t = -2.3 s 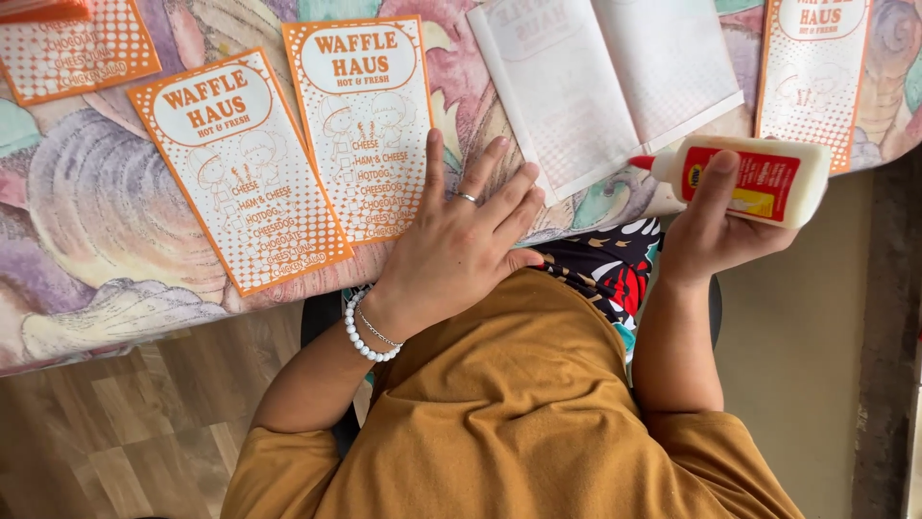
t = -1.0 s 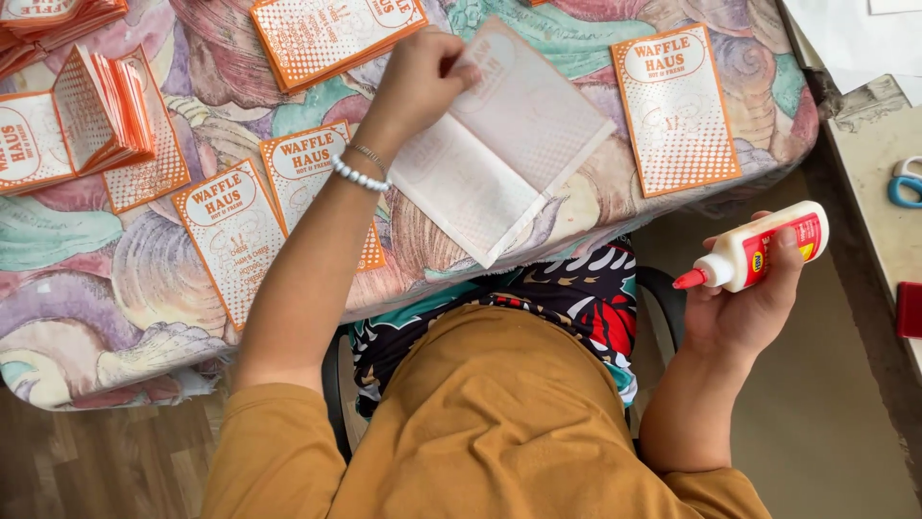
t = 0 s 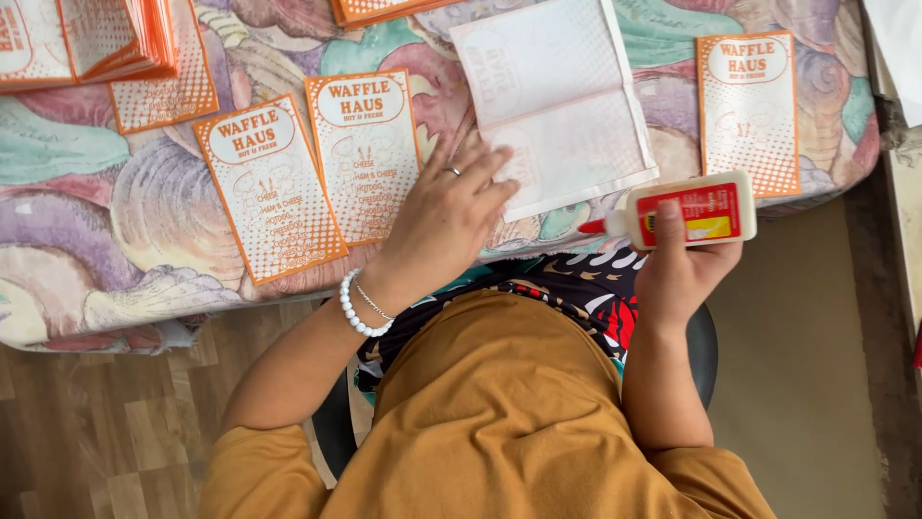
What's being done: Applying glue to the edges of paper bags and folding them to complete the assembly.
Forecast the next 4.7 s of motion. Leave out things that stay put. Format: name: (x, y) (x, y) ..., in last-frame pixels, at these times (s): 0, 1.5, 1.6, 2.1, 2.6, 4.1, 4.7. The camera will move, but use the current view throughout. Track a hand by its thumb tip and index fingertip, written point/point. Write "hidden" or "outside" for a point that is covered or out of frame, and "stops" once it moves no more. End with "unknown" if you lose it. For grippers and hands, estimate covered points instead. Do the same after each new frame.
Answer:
white glue bottle with red nozzle: (683, 213) (589, 213) (577, 221) (613, 217) (663, 200) (712, 209) (731, 193)
left hand: (493, 194)/(515, 171) (477, 230)/(493, 209) stops
right hand: (671, 205)/(687, 201) (589, 207)/(631, 201) (584, 213)/(631, 204) (620, 207)/(668, 206) (670, 189)/(702, 196) (717, 204)/(778, 217) (741, 187)/(791, 200)

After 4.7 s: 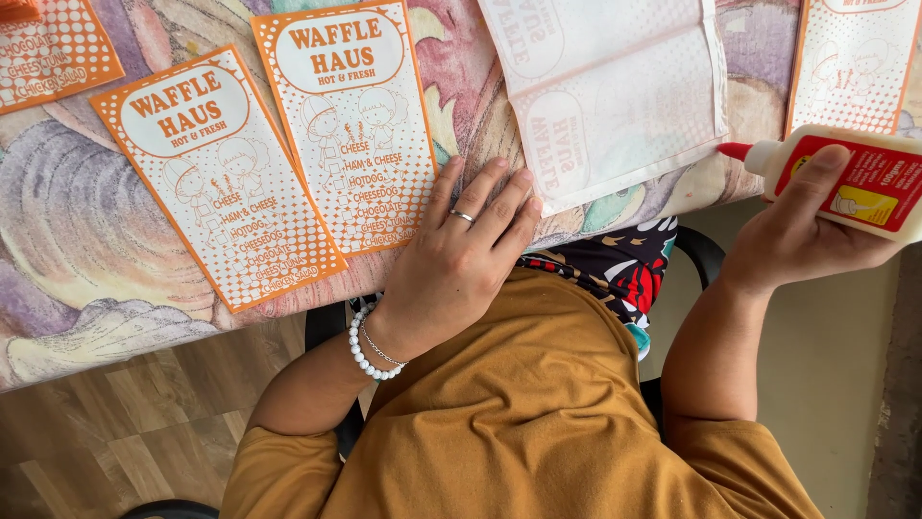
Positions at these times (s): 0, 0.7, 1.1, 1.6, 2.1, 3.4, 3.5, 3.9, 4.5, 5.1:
white glue bottle with red nozzle: (843, 182) (845, 182) outside outside outside stops
orange and white Waffle Haus paper bag: (612, 66) (612, 66) (612, 66) (608, 46) (672, 159) (664, 269) (672, 268) (684, 284) (684, 282) (665, 288)
left hand: (513, 232)/(535, 202) (516, 231)/(532, 203) (526, 210)/(532, 173) (526, 69)/outside (543, 176)/(583, 149) (672, 269)/(669, 244) (672, 270)/(672, 252) (690, 301)/(694, 289) (695, 301)/(702, 288) (666, 295)/(665, 286)
right hand: (832, 157)/(903, 181) (844, 161)/(916, 181) outside outside outside (741, 261)/outside (736, 263)/outside (766, 281)/outside (772, 271)/outside (757, 271)/(754, 266)

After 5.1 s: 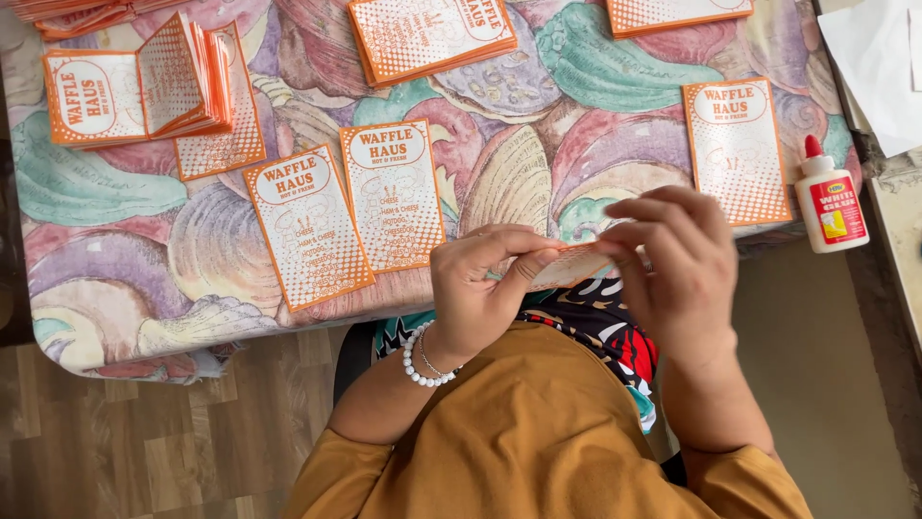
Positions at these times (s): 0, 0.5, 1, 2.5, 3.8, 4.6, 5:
orange and white Waffle Haus paper bag: (569, 265) (581, 262) (597, 258) (599, 234) (589, 225) (562, 208) (580, 211)
left hand: (552, 251)/(553, 248) (550, 241)/(548, 241) (576, 254)/(564, 222) (520, 203)/(518, 196) (512, 192)/(507, 195) (554, 245)/(539, 192) (548, 243)/(538, 187)
right hand: (603, 234)/(610, 238) (586, 253)/(602, 228) (614, 233)/(621, 240) (667, 208)/(708, 163) (675, 185)/(716, 157) (561, 200)/(553, 148) (648, 190)/(650, 138)

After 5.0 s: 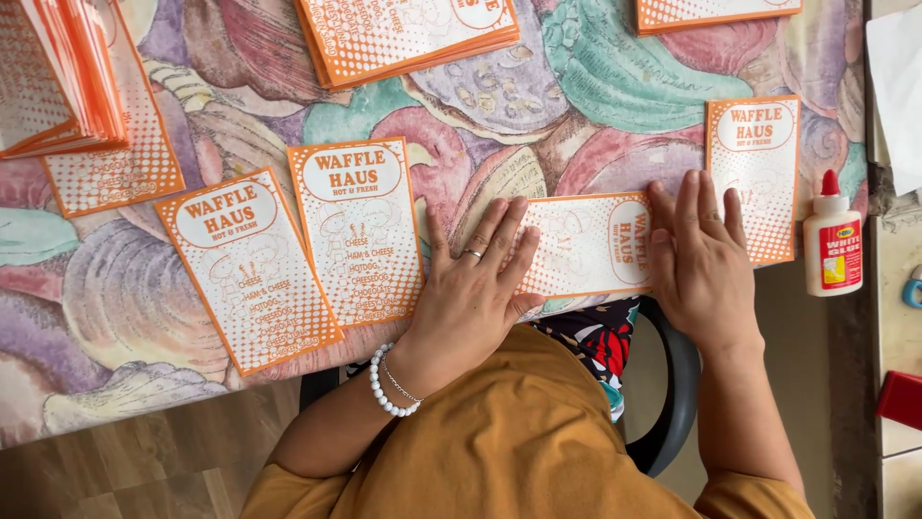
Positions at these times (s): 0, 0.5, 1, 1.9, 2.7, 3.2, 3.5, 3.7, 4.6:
orange and white Waffle Haus paper bag: (579, 245) (601, 274) (763, 185) (752, 178) stops
orange and white Waffle Haus paper bag: (357, 231) (357, 231) (362, 235) (531, 233) (553, 215) (559, 216) (547, 228) (533, 222) (570, 194)
left hand: (547, 300)/(538, 230) (573, 335)/(550, 276) (435, 327)/(419, 283) (538, 294)/(543, 290) (500, 321)/(498, 297) (509, 323)/(510, 294) (515, 343)/(509, 301) (506, 347)/(507, 293) (525, 354)/(525, 305)
right hand: (660, 236)/(671, 178) (625, 322)/(678, 279) (814, 192)/(894, 81) (549, 301)/(615, 275) (710, 265)/(713, 258) (701, 279)/(706, 262) (655, 288)/(674, 268) (572, 311)/(595, 264) (790, 284)/(878, 257)

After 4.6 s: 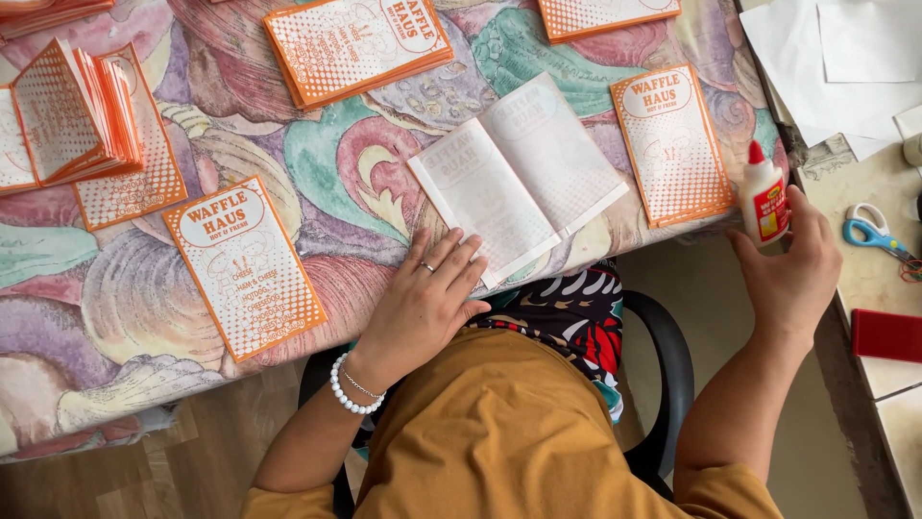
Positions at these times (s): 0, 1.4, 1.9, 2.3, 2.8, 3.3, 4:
white glue bottle with red nozzle: (765, 200) hidden (588, 249) (576, 244) (578, 248) (582, 246) (629, 221)
right hand: (734, 231)/(797, 189) (855, 275)/(866, 276) (555, 246)/(590, 235) (542, 242)/(576, 241) (549, 241)/(590, 240) (558, 232)/(598, 233) (602, 208)/(647, 210)

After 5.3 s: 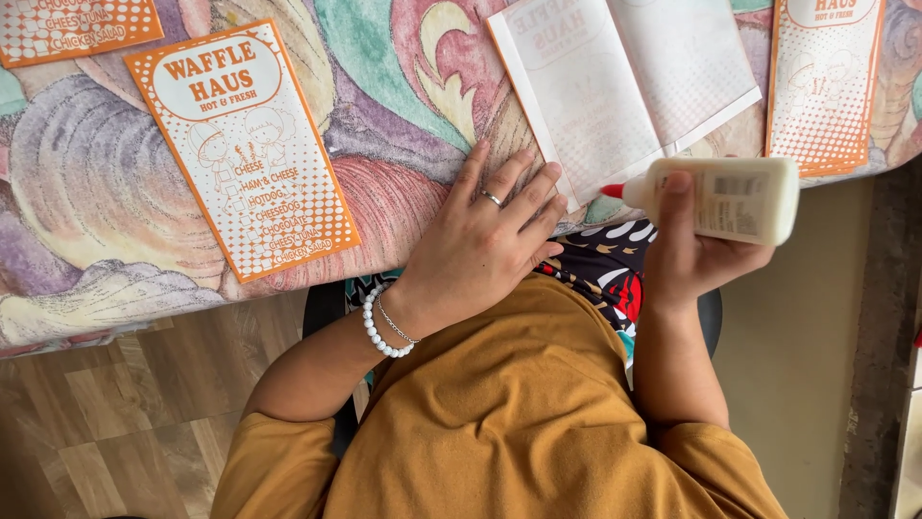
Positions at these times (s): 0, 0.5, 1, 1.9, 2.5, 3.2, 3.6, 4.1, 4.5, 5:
white glue bottle with red nozzle: (713, 199) (792, 201) (762, 167) (878, 224) (781, 200) (612, 212) (640, 208) (693, 197) (708, 200) (718, 194)
orange and white Waffle Haus paper bag: (628, 72) (628, 72) (638, 74) (622, 83) (576, 67) (568, 73) stops
left hand: (561, 243)/(562, 199) (561, 246)/(561, 201) (570, 246)/(567, 208) (542, 179)/(581, 138) (495, 189)/(515, 163) (497, 192)/(498, 173) stops
right hand: (675, 185)/(733, 196) (758, 177)/(838, 196) (741, 146)/(790, 154) (895, 206)/(908, 216) (759, 185)/(807, 202) (578, 192)/(630, 189) (601, 189)/(672, 201) (653, 178)/(725, 193) (671, 179)/(748, 201) (685, 174)/(769, 196)

